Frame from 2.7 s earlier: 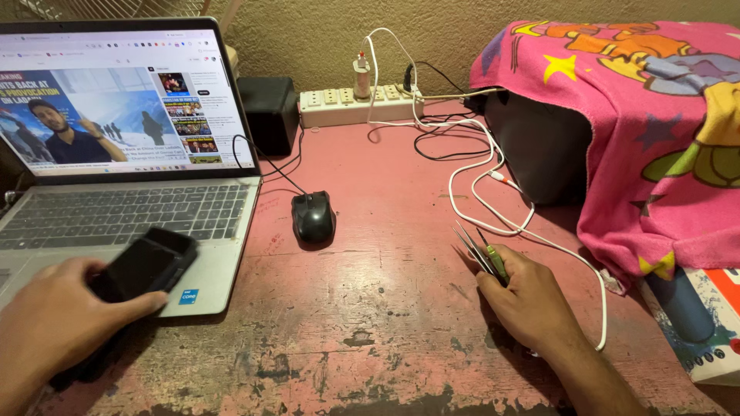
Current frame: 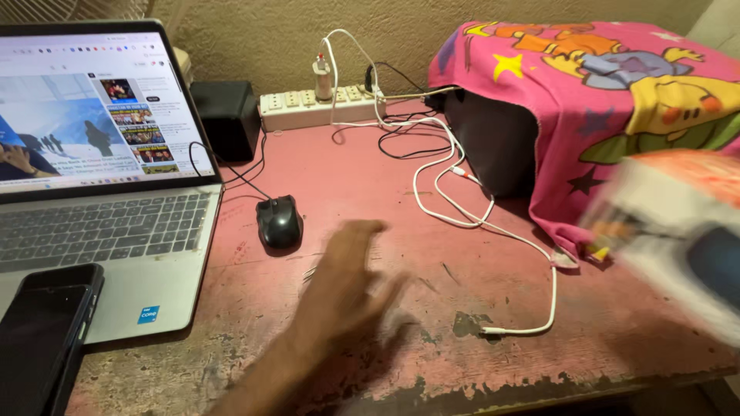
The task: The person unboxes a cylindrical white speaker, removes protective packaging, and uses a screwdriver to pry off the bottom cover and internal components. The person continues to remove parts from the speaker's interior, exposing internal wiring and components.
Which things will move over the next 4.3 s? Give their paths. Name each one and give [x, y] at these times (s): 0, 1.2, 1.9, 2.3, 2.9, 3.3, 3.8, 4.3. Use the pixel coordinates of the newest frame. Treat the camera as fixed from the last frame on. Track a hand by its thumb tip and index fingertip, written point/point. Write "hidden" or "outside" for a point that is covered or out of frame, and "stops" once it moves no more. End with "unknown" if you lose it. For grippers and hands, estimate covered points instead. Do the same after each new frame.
green precision screwdriver: hidden [629, 293] [681, 303] [597, 297] [487, 288] [485, 292] [515, 279] [541, 267]
orange and white outer product box: hidden [486, 298] [658, 244] [620, 259] stops
white inner cardboard box: hidden [333, 199] [334, 230] [358, 216] [385, 210] [387, 214] [409, 222] [440, 227]
white cylindrical speaker with black ends: hidden hidden hidden hidden hidden hidden [414, 224] [468, 215]
translucent white plastic bag: hidden hidden hidden hidden hidden hidden [414, 224] [468, 215]
left hand: [405, 273]/[381, 222] [278, 180]/[330, 165] [276, 178]/[298, 172] [323, 201]/[318, 191] [400, 250]/[332, 173] [416, 250]/[323, 194] [394, 261]/[404, 229] [366, 244]/[370, 203]

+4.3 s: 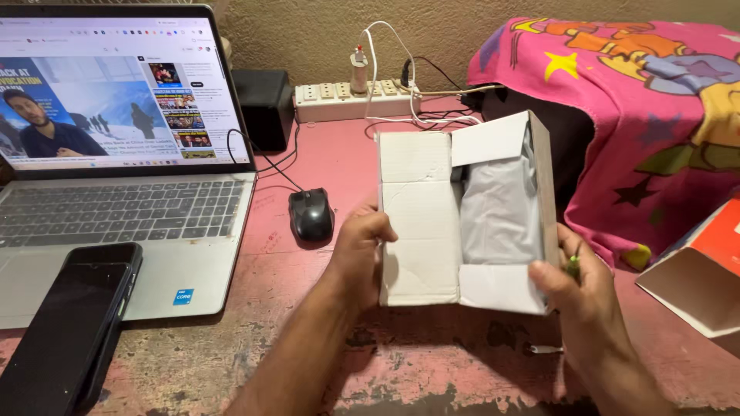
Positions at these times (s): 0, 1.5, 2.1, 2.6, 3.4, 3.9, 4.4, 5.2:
green precision screwdriver: [572, 267] hidden hidden [526, 259] hidden hidden [444, 237] hidden
white inner cardboard box: [480, 217] outside [717, 303] stops
white cylindrical speaker with black ends: [499, 210] [415, 224] [446, 240] [442, 243] [445, 211] [471, 213] [491, 188] [470, 217]
translucent white plastic bag: [499, 210] [416, 221] [446, 246] [438, 263] [422, 222] [461, 216] [355, 167] [438, 123]
left hand: [395, 233]/[399, 194] [445, 241]/[403, 178] [456, 296]/[450, 200] [422, 318]/[452, 238] [425, 260]/[410, 181] [431, 236]/[419, 185] [267, 117]/[284, 158] [477, 285]/[441, 161]
right hand: [529, 264]/[541, 224] [597, 262]/[640, 222] [609, 264]/[644, 233] [506, 270]/[518, 235] [474, 265]/[472, 152] [532, 168]/[495, 166] [553, 167]/[513, 170] [510, 173]/[466, 183]

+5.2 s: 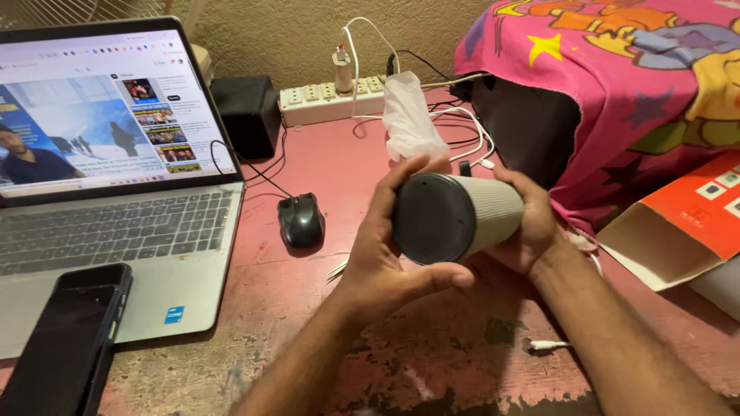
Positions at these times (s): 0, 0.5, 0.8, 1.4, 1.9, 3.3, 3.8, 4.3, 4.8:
green precision screwdriver: hidden hidden hidden [466, 201] [491, 177] [454, 256] [524, 185] [507, 189] [473, 219]
white cylindrical speaker with black ends: [460, 215] [443, 226] [404, 222] [390, 214] [381, 216] [383, 219] [381, 221] [380, 220] [374, 217]
left hand: [465, 290]/[421, 160] [471, 276]/[422, 181] [426, 252]/[391, 171] [425, 243]/[371, 165] [425, 259]/[368, 169] [432, 236]/[371, 175] [441, 244]/[372, 178] [442, 244]/[373, 178] [436, 235]/[389, 182]
right hand: [503, 165]/[458, 178] [486, 177]/[456, 182] [436, 239]/[430, 209] [455, 201]/[452, 198] [480, 177]/[484, 171] [423, 237]/[425, 202] [513, 184]/[538, 170] [485, 188]/[523, 178] [446, 217]/[485, 209]

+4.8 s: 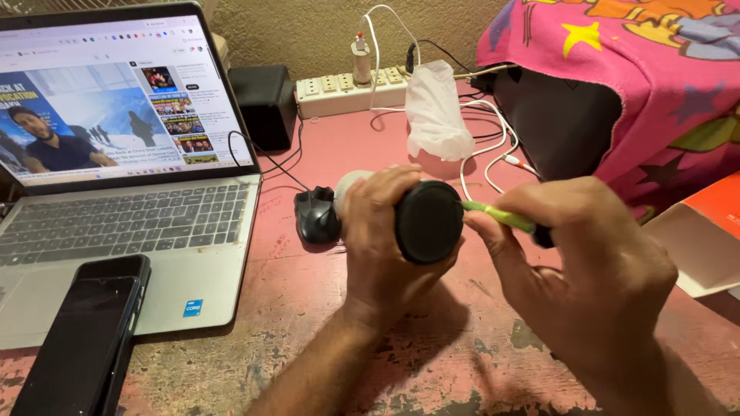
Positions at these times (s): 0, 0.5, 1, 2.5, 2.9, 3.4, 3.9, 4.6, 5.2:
green precision screwdriver: [504, 216] [513, 222] [508, 216] [511, 217] [490, 211] [483, 210] [483, 209] [493, 209] [487, 217]
white cylindrical speaker with black ends: [395, 213] [393, 213] [391, 211] [385, 212] stops
left hand: [459, 232]/[413, 176] [448, 235]/[430, 181] [447, 231]/[426, 176] [442, 236]/[413, 177] [440, 234]/[411, 176] [437, 237]/[409, 176] [439, 238]/[407, 175] [437, 233]/[402, 174] [442, 239]/[411, 177]
right hand: [477, 214]/[521, 206] [499, 231]/[542, 222] [493, 229]/[519, 215] [493, 223]/[509, 197] [490, 226]/[504, 201] [498, 229]/[499, 202] [501, 226]/[498, 198] [498, 220]/[510, 194] [490, 224]/[488, 195]

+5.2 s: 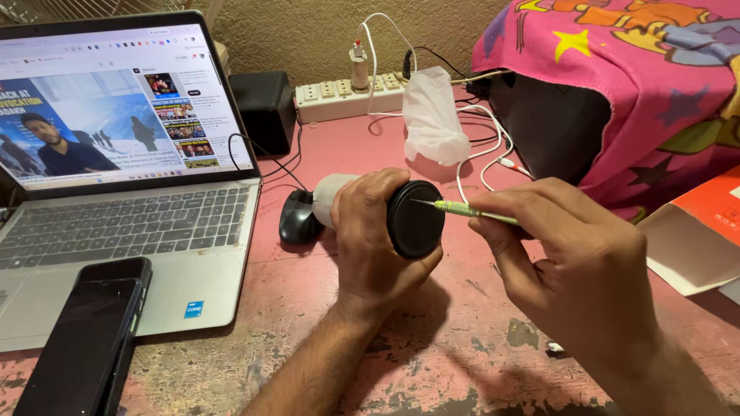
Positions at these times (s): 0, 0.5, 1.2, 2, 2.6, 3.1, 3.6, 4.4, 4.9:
left hand: [435, 236]/[404, 175] [436, 235]/[409, 176] [439, 237]/[419, 180] [440, 243]/[428, 185] [441, 243]/[417, 181] stops
right hand: [479, 219]/[477, 192] [479, 219]/[479, 192] [470, 229]/[483, 209] [475, 225]/[493, 218] [465, 241]/[484, 206] [475, 232]/[489, 212] [476, 224]/[487, 202] [477, 231]/[484, 195] [483, 223]/[492, 202]

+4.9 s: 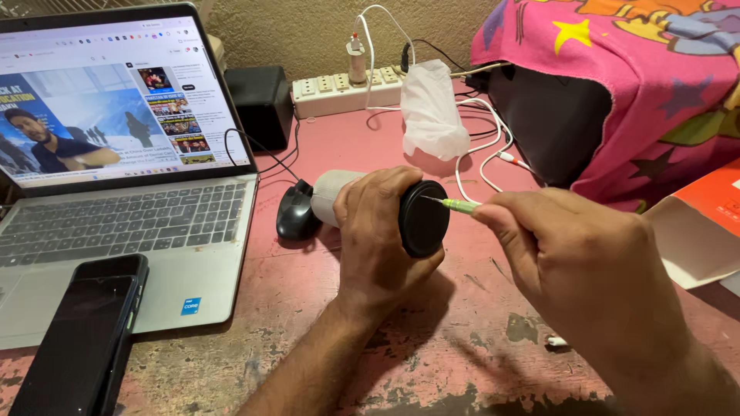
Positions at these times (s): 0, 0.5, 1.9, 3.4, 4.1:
green precision screwdriver: [467, 207] [469, 203] [464, 207] [448, 248] [435, 247]
right hand: [481, 218]/[490, 197] [476, 218]/[483, 190] [481, 220]/[483, 195] [448, 269]/[471, 259] [453, 268]/[461, 251]

